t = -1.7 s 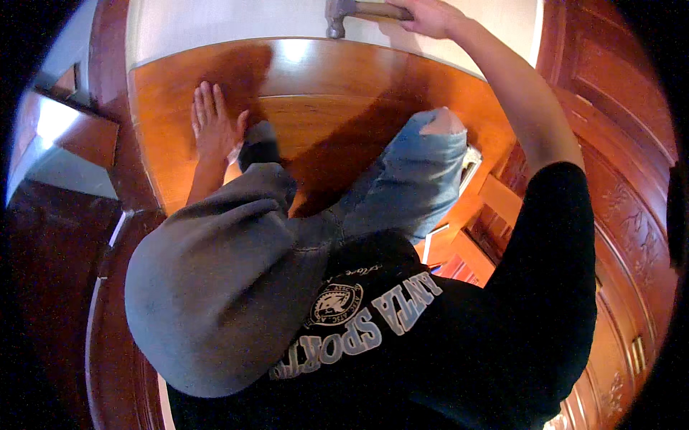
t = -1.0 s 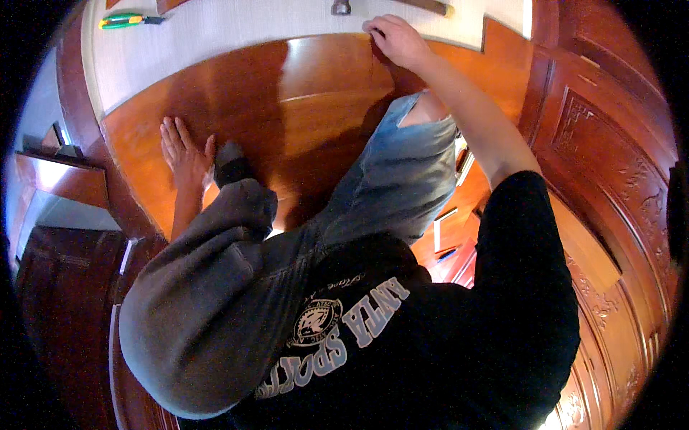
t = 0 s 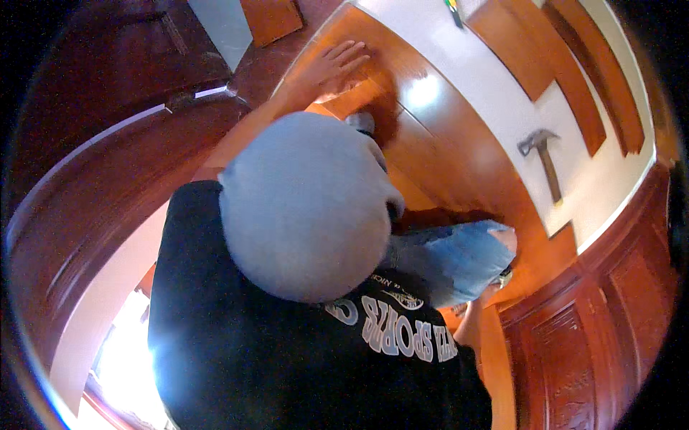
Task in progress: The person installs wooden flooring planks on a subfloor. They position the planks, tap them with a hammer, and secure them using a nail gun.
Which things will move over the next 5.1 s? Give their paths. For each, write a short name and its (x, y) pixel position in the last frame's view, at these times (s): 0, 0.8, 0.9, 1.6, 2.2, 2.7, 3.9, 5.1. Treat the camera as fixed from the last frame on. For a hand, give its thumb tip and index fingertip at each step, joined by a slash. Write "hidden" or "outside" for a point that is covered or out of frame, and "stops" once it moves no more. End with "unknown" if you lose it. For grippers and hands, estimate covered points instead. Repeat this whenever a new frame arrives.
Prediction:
silver pneumatic nail gun: (502, 279) outside outside outside (468, 48) (492, 99) (527, 170) (447, 282)
left hand: (357, 82)/(367, 57) (371, 76)/(381, 51) (372, 80)/(383, 55) (370, 88)/(387, 59) (347, 58)/(364, 37) (390, 43)/(411, 32) (389, 32)/(403, 25) (363, 130)/(372, 106)
right hand: (493, 286)/(500, 285) (398, 25)/(399, 23) (397, 26)/(399, 25) (423, 54)/(424, 57) (467, 107)/(464, 100) (476, 147)/(478, 136) (519, 194)/(515, 185) (435, 267)/(449, 281)

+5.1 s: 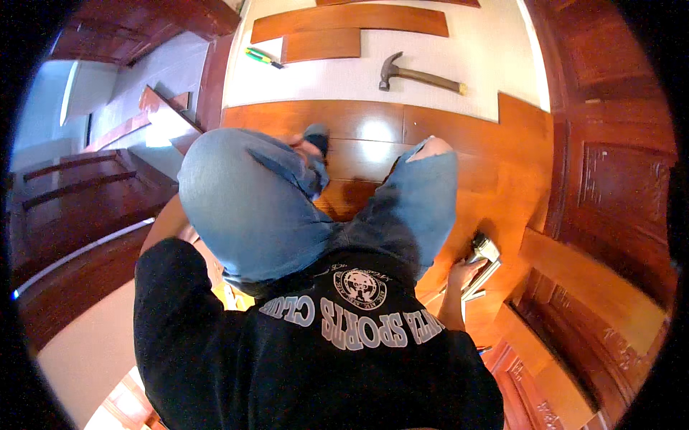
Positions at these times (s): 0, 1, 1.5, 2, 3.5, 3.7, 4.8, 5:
claw hammer: (418, 76) (418, 76) (414, 63) (390, 49) (467, 181) (468, 182) (423, 53) (449, 67)
short wooden plank: (321, 45) (313, 54) (303, 46) (259, 68) (210, 79) stops
long wooden plank: (351, 17) (351, 17) (351, 17) (351, 17) (396, 73) (394, 79) (375, 87) (388, 86)
left hand: (308, 177)/(307, 159) (304, 72)/(282, 56) (302, 78)/(285, 54) (226, 84)/(227, 89) (329, 112)/(347, 80) (338, 114)/(354, 84) (347, 103)/(356, 90) (345, 107)/(356, 92)
right hand: (465, 259)/(488, 260) (440, 116)/(449, 95) (429, 79)/(422, 65) (329, 81)/(335, 69) (456, 197)/(470, 197) (458, 196)/(472, 197) (436, 62)/(432, 57) (457, 72)/(454, 66)

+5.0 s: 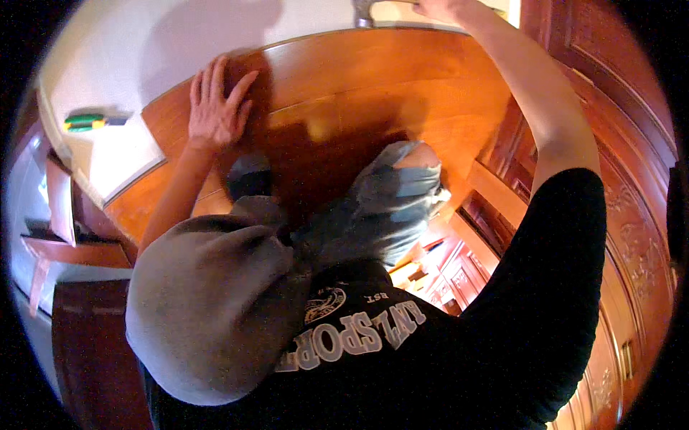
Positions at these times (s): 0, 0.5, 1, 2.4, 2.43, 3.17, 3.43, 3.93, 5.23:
claw hammer: (409, 3) (435, 4) (429, 0) outside stops
silver pneumatic nail gun: (442, 196) (442, 196) (442, 196) (442, 196) (442, 196) (442, 196) (442, 199) (416, 87) (256, 28)
long wooden plank: (314, 67) (333, 64) (316, 67) (353, 56) stops
left hand: (246, 99)/(254, 70) (242, 101)/(250, 71) (245, 109)/(248, 76) (237, 145)/(249, 126) (237, 145)/(250, 126) (167, 165)/(164, 149) (163, 117)/(164, 104) (180, 61)/(178, 47) (188, 88)/(184, 60)
right hand: outside (445, 11)/outside (433, 9)/outside (466, 42)/(458, 28) (470, 44)/(462, 28) (422, 190)/(441, 190) (429, 186)/(451, 181) (440, 121)/(434, 96) (305, 88)/(308, 68)

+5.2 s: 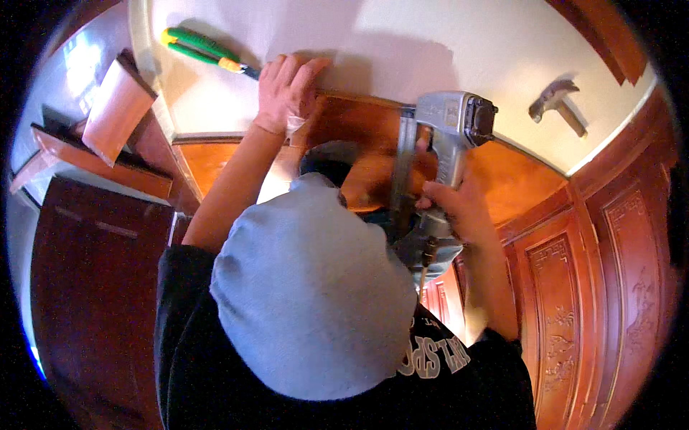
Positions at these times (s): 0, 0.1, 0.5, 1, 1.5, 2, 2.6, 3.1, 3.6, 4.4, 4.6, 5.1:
claw hammer: (563, 110) (563, 110) (563, 110) (563, 110) (563, 110) (563, 110) (563, 110) (563, 110) (563, 110) (563, 110) (563, 110) (563, 92)
silver pneumatic nail gun: (441, 150) (468, 156) (512, 171) (538, 181) (543, 178) (547, 178) (496, 258) (402, 247) (402, 244) hidden hidden hidden
left hand: (314, 87)/(328, 63) (320, 83)/(337, 63) (387, 94)/(404, 81) (464, 124)/(478, 116) (442, 112)/(457, 105) (433, 105)/(446, 101) (448, 91)/(459, 93) (348, 84)/(356, 57) (453, 239)/(453, 228) (558, 10)/outside unknown
right hand: (430, 186)/(432, 153) (448, 188)/(451, 158) (492, 192)/(493, 169) (525, 199)/(522, 176) (532, 197)/(529, 176) (543, 192)/(540, 173) (487, 253)/(492, 245) (388, 227)/(404, 237) (390, 229)/(406, 236) (474, 229)/(491, 232) (517, 168)/(536, 162) (544, 79)/(547, 67)

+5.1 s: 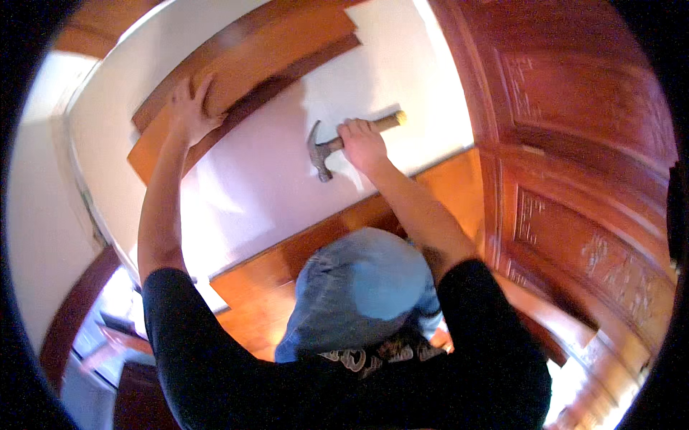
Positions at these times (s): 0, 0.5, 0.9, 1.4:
claw hammer: (353, 135) (420, 229) (433, 241) (434, 241)
long wooden plank: (237, 73) (270, 91) (405, 181) (417, 174)
left hand: (219, 110)/(211, 70) (238, 133)/(228, 94) (364, 176)/(366, 142) (379, 176)/(383, 146)
right hand: (348, 139)/(343, 128) (420, 242)/(426, 228) (427, 249)/(436, 241) (430, 249)/(437, 240)

